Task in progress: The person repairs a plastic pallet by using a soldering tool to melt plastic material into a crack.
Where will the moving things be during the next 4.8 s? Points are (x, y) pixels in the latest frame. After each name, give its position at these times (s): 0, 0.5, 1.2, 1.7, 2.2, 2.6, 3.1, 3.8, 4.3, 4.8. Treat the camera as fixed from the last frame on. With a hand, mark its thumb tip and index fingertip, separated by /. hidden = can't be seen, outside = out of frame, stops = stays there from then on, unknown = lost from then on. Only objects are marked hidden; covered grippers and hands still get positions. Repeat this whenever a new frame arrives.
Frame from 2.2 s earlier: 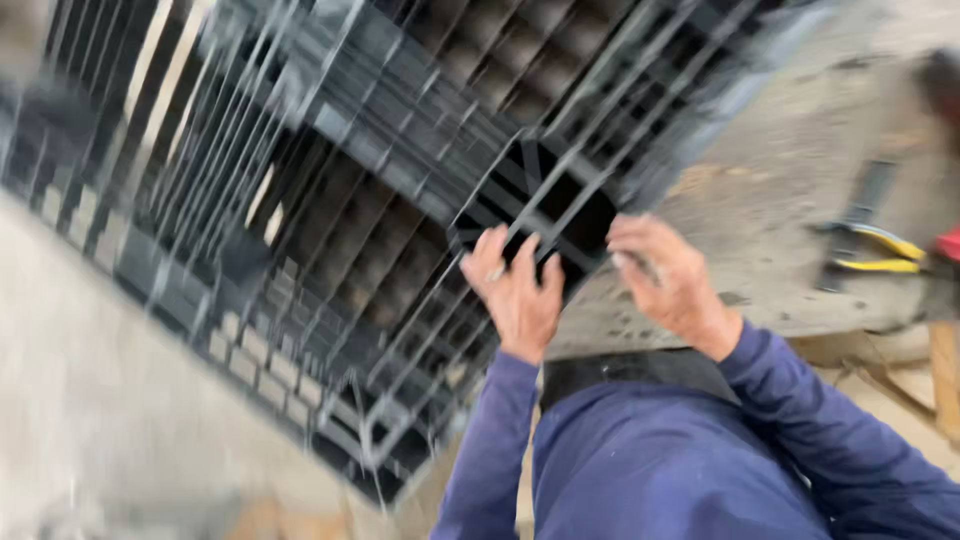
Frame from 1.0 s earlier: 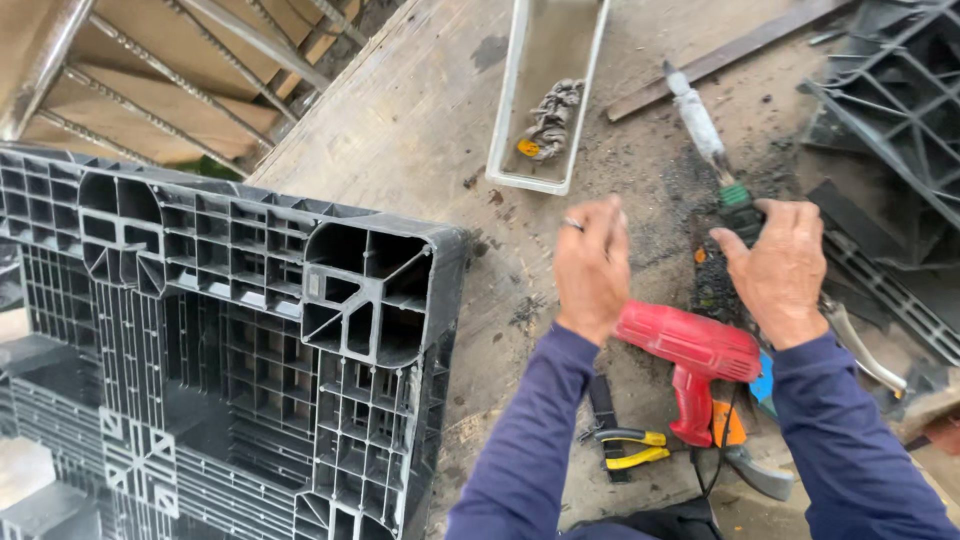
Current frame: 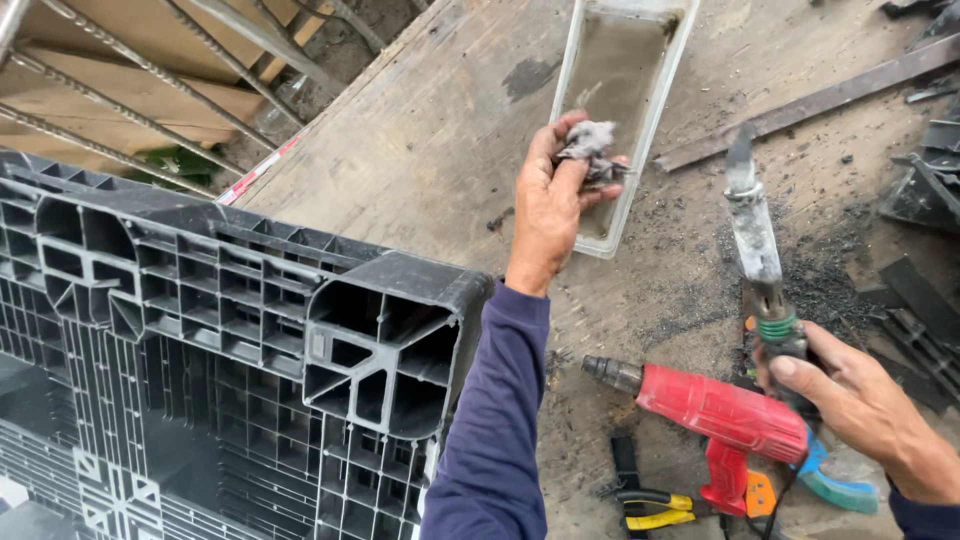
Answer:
soldering iron with green handle: (771, 300) (682, 337) (529, 450) outside outside outside outside outside outside outside
crumpled gray rag: (591, 153) (573, 162) (451, 480) (288, 511) (268, 507) (271, 498) stops
left hand: (581, 155)/(581, 119) (562, 145)/(579, 153) (441, 507)/(430, 476) outside/(221, 531) outside/(231, 524) (285, 526)/(237, 511) (290, 529)/(244, 514) (291, 528)/(247, 510) stops
right hand: (779, 370)/(759, 347) (696, 396)/(671, 390) (577, 486)/(567, 463) outside outside/(427, 533) outside outside outside outside outside

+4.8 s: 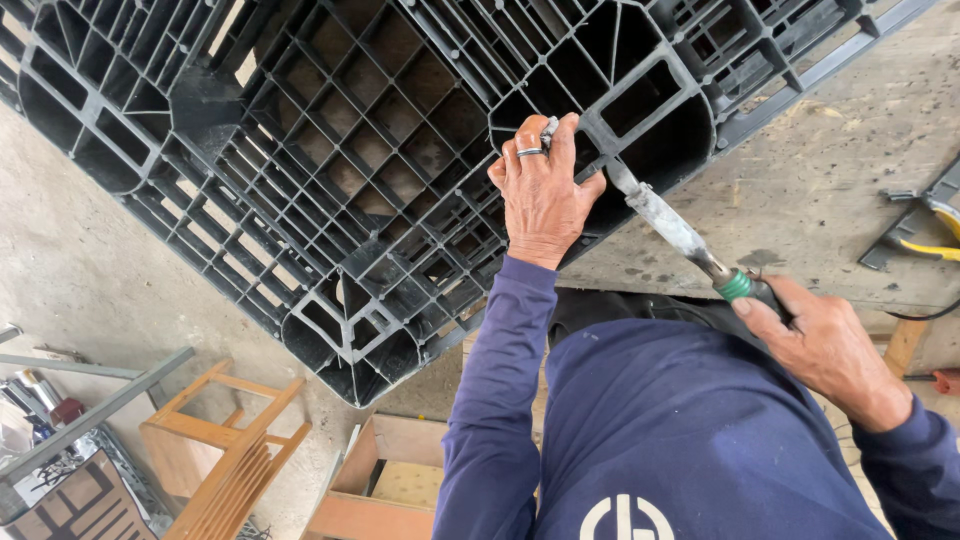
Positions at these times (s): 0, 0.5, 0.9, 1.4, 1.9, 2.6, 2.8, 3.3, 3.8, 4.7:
soldering iron with green handle: (717, 272) (720, 272) (726, 260) (724, 258) (725, 257) (694, 312) (689, 304) (692, 297) (688, 303) (635, 337)
left hand: (606, 176)/(572, 121) (601, 179)/(573, 119) (601, 181)/(569, 120) (598, 181)/(569, 122) (599, 180)/(571, 120) (599, 192)/(580, 131) (596, 195)/(576, 131) (596, 193)/(575, 130) (595, 199)/(577, 134) (588, 201)/(575, 138)
right hand: (742, 309)/(758, 296) (749, 309)/(761, 293) (751, 290)/(766, 276) (756, 289)/(767, 269) (750, 287)/(766, 266) (712, 351)/(719, 336) (707, 342)/(718, 324) (711, 333)/(727, 311) (711, 337)/(713, 350) (650, 385)/(626, 401)

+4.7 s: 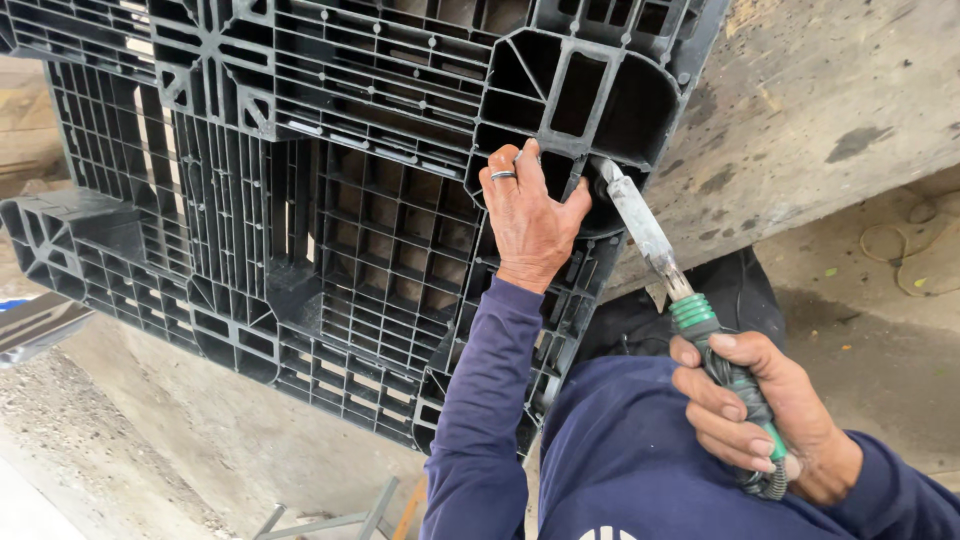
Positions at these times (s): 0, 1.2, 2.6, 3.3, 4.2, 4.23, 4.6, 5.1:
soldering iron with green handle: (681, 294) (673, 298) (674, 300) (665, 300) (800, 180) (804, 178) (847, 159) (879, 143)
right hand: (721, 338)/(702, 365) (707, 340)/(692, 378) (708, 346)/(692, 382) (696, 345)/(676, 384) (894, 232)/(875, 187) (900, 229)/(881, 180) outside/(926, 181) outside

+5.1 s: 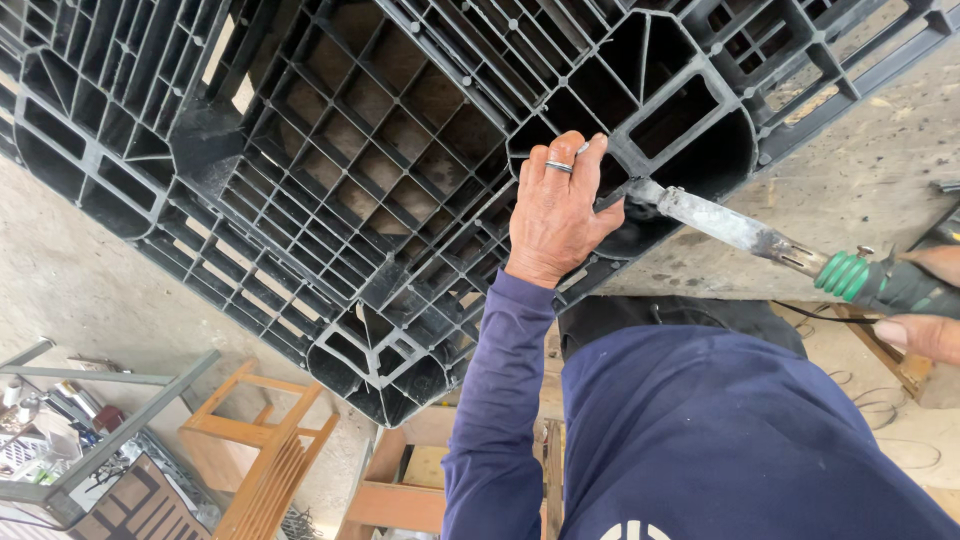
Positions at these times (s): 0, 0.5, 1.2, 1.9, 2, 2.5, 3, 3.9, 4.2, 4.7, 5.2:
soldering iron with green handle: (810, 262) (877, 279) (860, 296) (791, 286) (790, 284) (793, 283) (804, 275) (771, 308) stops
right hand: (874, 329)/(873, 297) (877, 380)/(871, 338) (825, 346)/(896, 291) (818, 355)/(830, 279) (815, 355)/(825, 272) (825, 352)/(827, 270) (834, 335)/(838, 256) (795, 381)/(805, 296) (778, 377)/(795, 290) (781, 377)/(804, 296) (792, 372)/(813, 290)

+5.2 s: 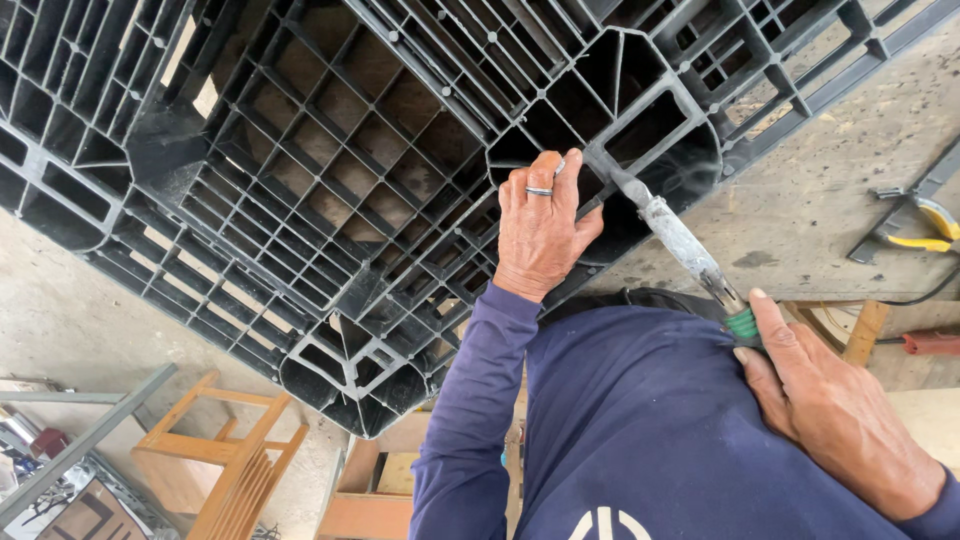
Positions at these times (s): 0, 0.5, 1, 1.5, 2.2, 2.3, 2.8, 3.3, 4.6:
soldering iron with green handle: (729, 300) (725, 310) (737, 307) (736, 290) (732, 320) (727, 313) (734, 357) (718, 329) (759, 281)
crumpled gray rag: (559, 166) (560, 168) (561, 170) (559, 165) (556, 161) (559, 158) hidden hidden (580, 179)
left hand: (595, 208)/(574, 152) (595, 207)/(574, 149) (598, 209)/(575, 149) (593, 209)/(574, 148) (585, 212)/(577, 148) (591, 214)/(579, 146) (593, 203)/(575, 145) (593, 213)/(573, 147) (593, 201)/(594, 177)
right hand: (745, 364)/(762, 288) (741, 365)/(746, 291) (749, 362)/(760, 290) (768, 349)/(768, 272) (786, 333)/(722, 363) (785, 317)/(723, 356) (789, 372)/(733, 400) (779, 343)/(725, 375) (773, 333)/(751, 313)

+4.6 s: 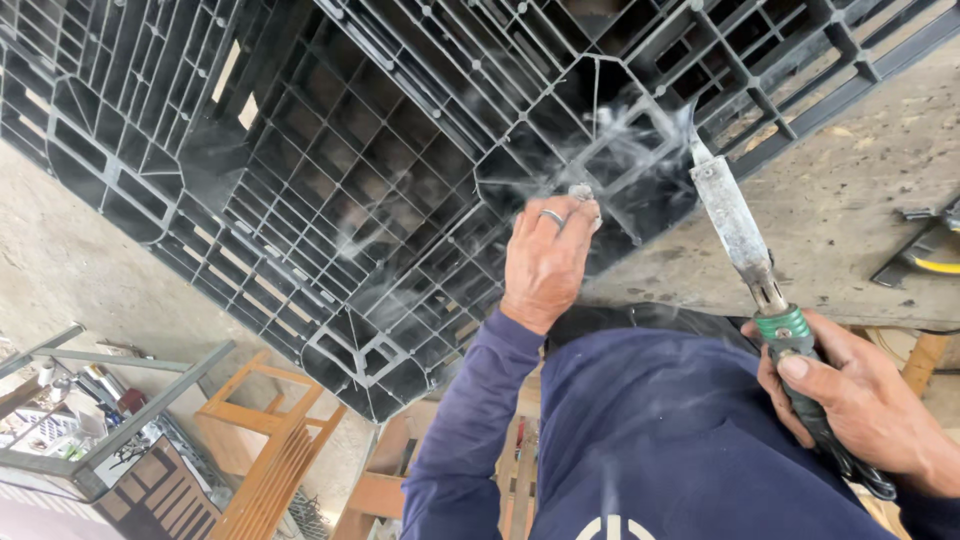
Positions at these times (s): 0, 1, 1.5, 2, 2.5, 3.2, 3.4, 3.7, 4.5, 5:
soldering iron with green handle: (771, 303) (752, 295) (739, 281) (739, 284) (727, 310) (701, 311) (692, 292) (678, 298) (662, 300) (706, 288)
crumpled gray rag: (582, 199) (575, 197) (565, 202) (521, 237) (539, 230) (525, 236) (491, 226) (467, 189) (461, 181) (451, 184)
left hand: (594, 221)/(595, 198) (589, 228)/(589, 197) (573, 226)/(570, 211) (566, 245)/(543, 221) (578, 235)/(561, 222) (573, 243)/(555, 223) (504, 227)/(494, 199) (479, 185)/(464, 160) (471, 173)/(462, 158) (464, 175)/(454, 162)
right hand: (779, 358)/(762, 335) (760, 345)/(743, 322) (748, 330)/(727, 306) (755, 345)/(757, 289) (753, 373)/(763, 301) (723, 377)/(729, 301) (718, 361)/(721, 280) (696, 360)/(701, 278) (669, 365)/(691, 292) (747, 353)/(749, 294)

